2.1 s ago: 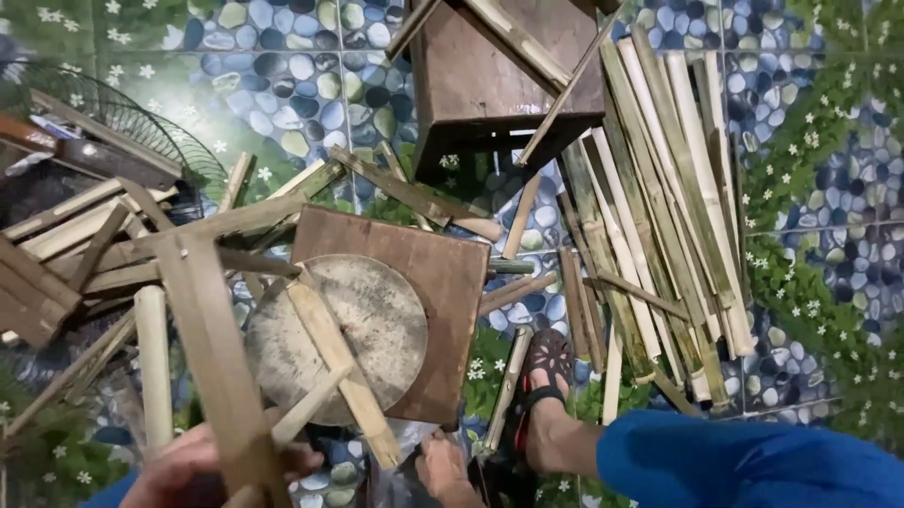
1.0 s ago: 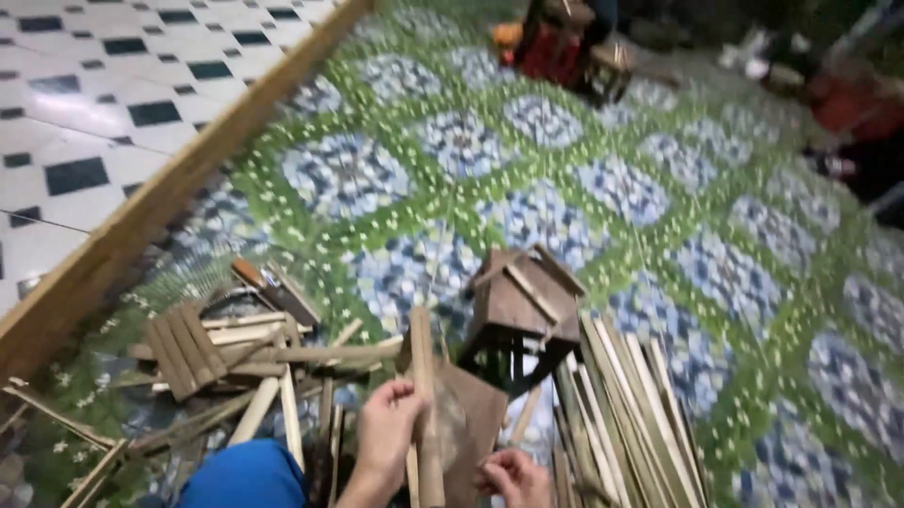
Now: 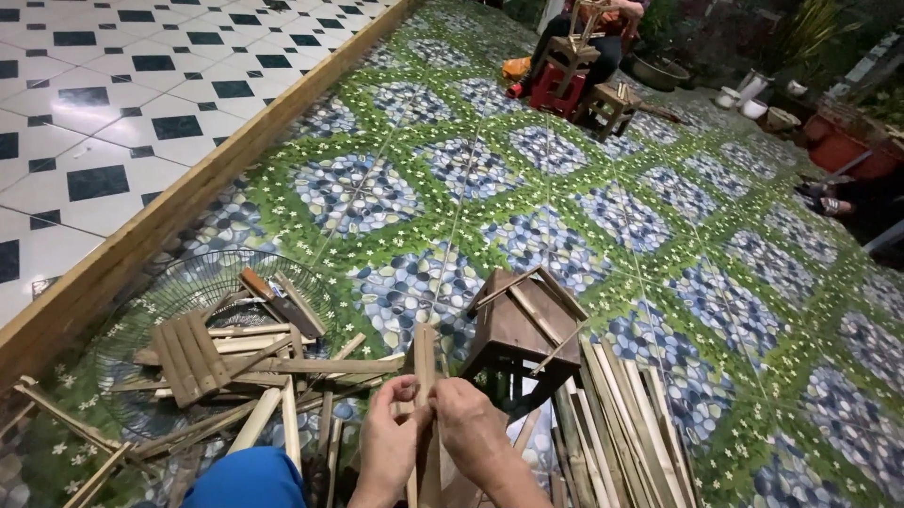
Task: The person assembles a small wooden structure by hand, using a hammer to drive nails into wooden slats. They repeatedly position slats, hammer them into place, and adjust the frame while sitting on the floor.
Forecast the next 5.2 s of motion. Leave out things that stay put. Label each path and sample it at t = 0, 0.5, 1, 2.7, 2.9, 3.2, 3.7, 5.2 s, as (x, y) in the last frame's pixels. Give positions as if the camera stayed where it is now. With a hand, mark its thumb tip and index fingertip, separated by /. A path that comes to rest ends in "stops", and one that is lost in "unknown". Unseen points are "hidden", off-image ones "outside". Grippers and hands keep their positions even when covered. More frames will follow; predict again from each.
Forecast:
bamboo slat frame: (425, 409) (434, 412) (436, 407) (434, 394) (436, 405) (429, 401) (435, 402) (439, 393)
yellow-handled claw hammer: hidden hidden hidden hidden (558, 412) (505, 404) (510, 404) (517, 405)
left hand: (430, 405)/(418, 386) (440, 405)/(439, 401) (427, 409)/(432, 408) (435, 393)/(435, 394) (439, 397)/(439, 399) (438, 395)/(428, 405) (442, 394)/(438, 399) (443, 393)/(447, 394)

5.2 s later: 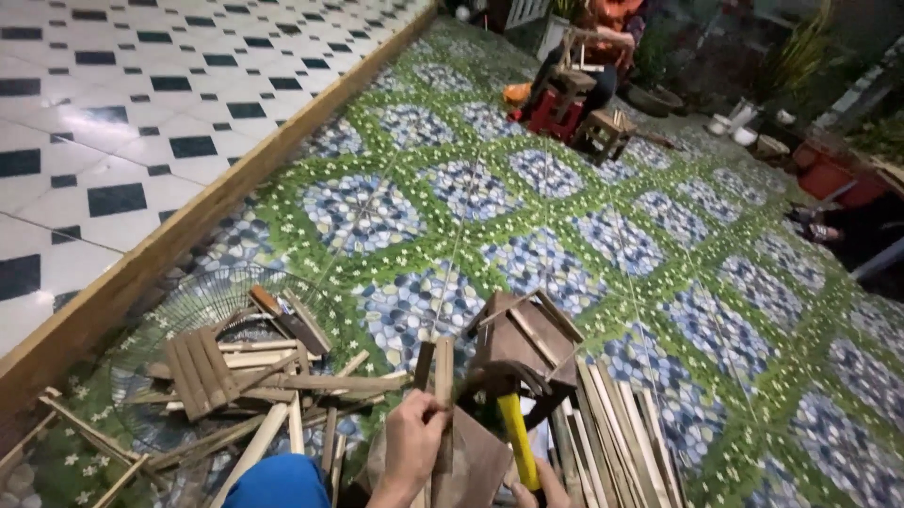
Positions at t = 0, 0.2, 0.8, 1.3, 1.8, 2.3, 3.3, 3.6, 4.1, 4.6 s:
bamboo slat frame: (442, 413) (439, 401) (442, 396) (445, 399) (457, 391) (461, 387) (453, 390) (445, 392) (435, 394) (435, 393)
yellow-handled claw hammer: (514, 426) hidden hidden hidden hidden (477, 460) stops
left hand: (446, 413)/(449, 415) (446, 414)/(443, 419) (452, 415)/(447, 420) (446, 416)/(449, 418) (428, 362)/(437, 319) (433, 359)/(446, 346) (423, 355)/(443, 342) (433, 338)/(440, 330) (423, 342)/(436, 338) (435, 346)/(446, 338)

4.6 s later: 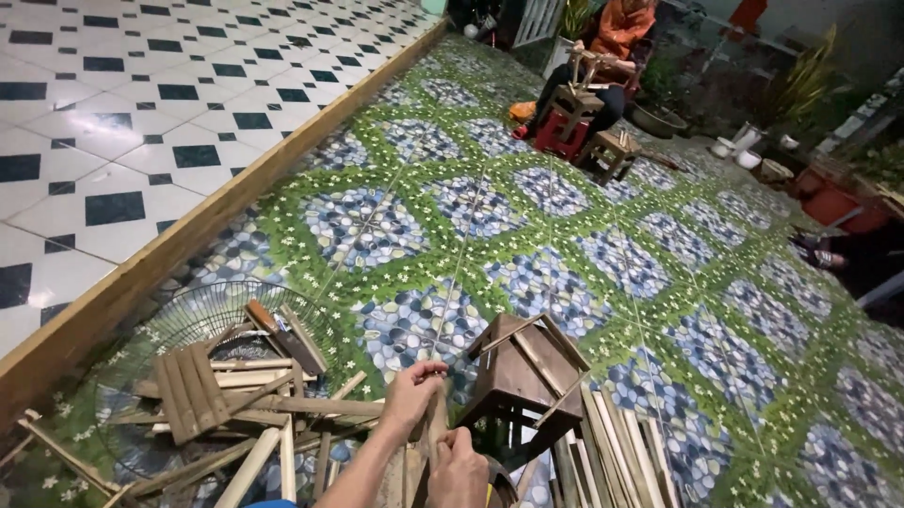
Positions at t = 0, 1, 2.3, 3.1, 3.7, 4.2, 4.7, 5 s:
bamboo slat frame: (436, 430) (436, 445) (438, 461) (437, 469) (434, 467) (440, 455) (451, 460) (447, 467)
left hand: (438, 380)/(450, 371) (428, 462)/(425, 431) (431, 471)/(440, 455) (436, 471)/(441, 479) (436, 454)/(442, 459) (440, 448)/(443, 453) (437, 472)/(446, 455) (445, 479)/(450, 465)
right hand: (447, 444)/(445, 450) (448, 446)/(447, 456) (452, 451)/(441, 450) (448, 464)/(444, 462) (449, 466)/(446, 456) (469, 465)/(462, 452) (479, 478)/(473, 472) (468, 485)/(464, 482)

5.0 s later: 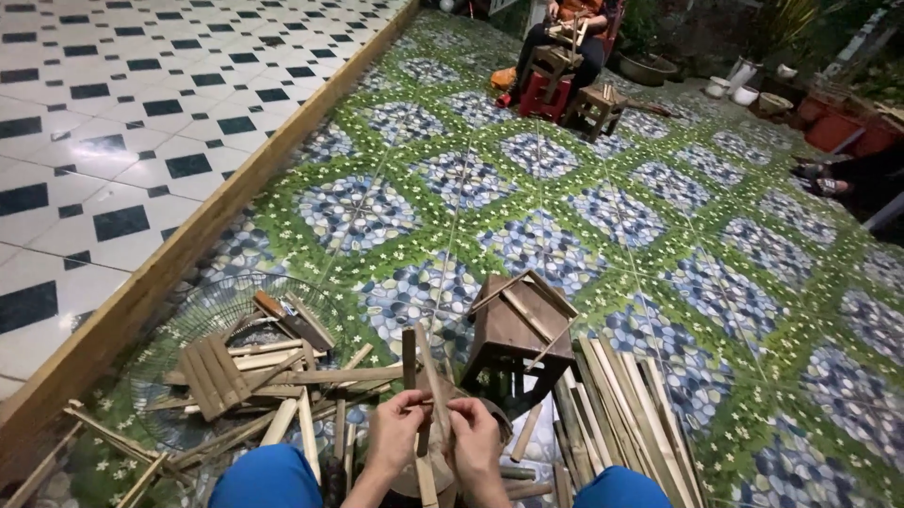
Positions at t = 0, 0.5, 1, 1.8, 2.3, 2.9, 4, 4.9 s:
bamboo slat frame: (431, 399) (447, 389) (462, 375) (463, 373) (461, 378) (457, 382) (471, 378) (449, 380)
left hand: (429, 409)/(434, 398) (444, 404)/(452, 396) (456, 402)/(465, 398) (465, 402)/(472, 397) (453, 398)/(464, 392) (455, 394)/(462, 389) (478, 400)/(485, 399) (450, 387)/(452, 391)
right hand: (450, 412)/(447, 410) (474, 403)/(469, 400) (488, 392)/(486, 390) (487, 388)/(483, 387) (481, 394)/(475, 391) (476, 394)/(468, 391) (497, 398)/(490, 395) (480, 399)/(475, 395)

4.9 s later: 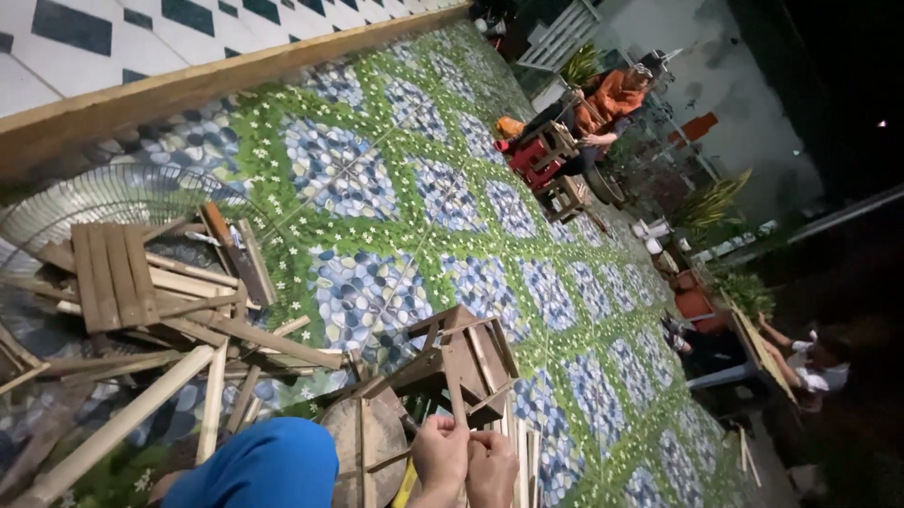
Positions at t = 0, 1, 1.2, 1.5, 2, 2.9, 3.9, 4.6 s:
bamboo slat frame: (455, 416) (426, 421) (440, 441) (404, 452) (398, 442) stops
bamboo slat with cross peg: (363, 459) (375, 452) (344, 459) (264, 467) stops
left hand: (461, 427)/(461, 431) (424, 422)/(420, 413) (440, 440)/(437, 438) (404, 450)/(402, 451) (387, 457)/(386, 451) (385, 456)/(386, 459) (388, 455)/(389, 450) (390, 455)/(390, 451)
right hand: (478, 447)/(469, 439) (364, 459)/(361, 459) (375, 468)/(371, 464) (420, 494)/(417, 489) (417, 467)/(415, 471) (403, 454)/(400, 453) stops

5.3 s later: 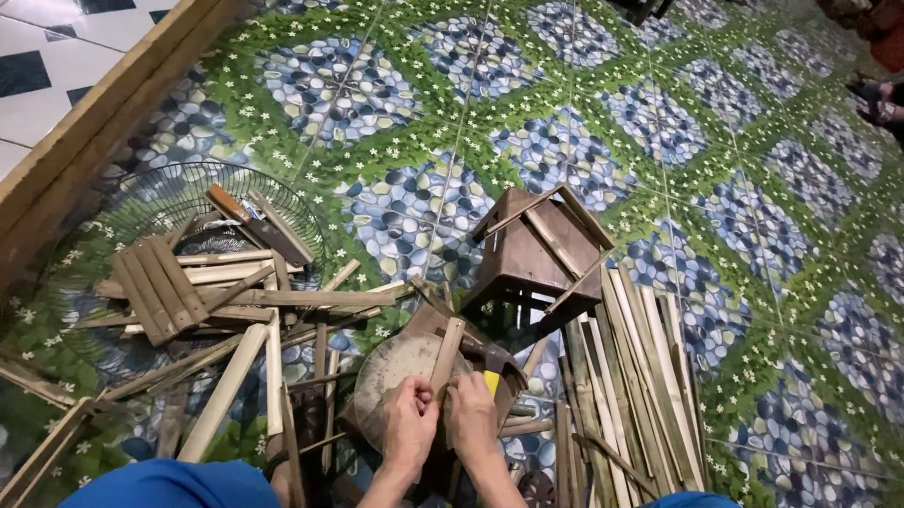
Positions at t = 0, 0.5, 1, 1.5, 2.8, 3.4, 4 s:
yellow-handled claw hammer: (490, 384) (490, 384) (490, 384) (490, 384) (488, 387) (499, 386) (481, 419)
right hand: (452, 389)/(452, 389) (470, 387)/(467, 384) (467, 384)/(468, 384) (445, 388)/(443, 386) (464, 393)/(472, 390) (486, 402)/(494, 399) (477, 447)/(493, 417)

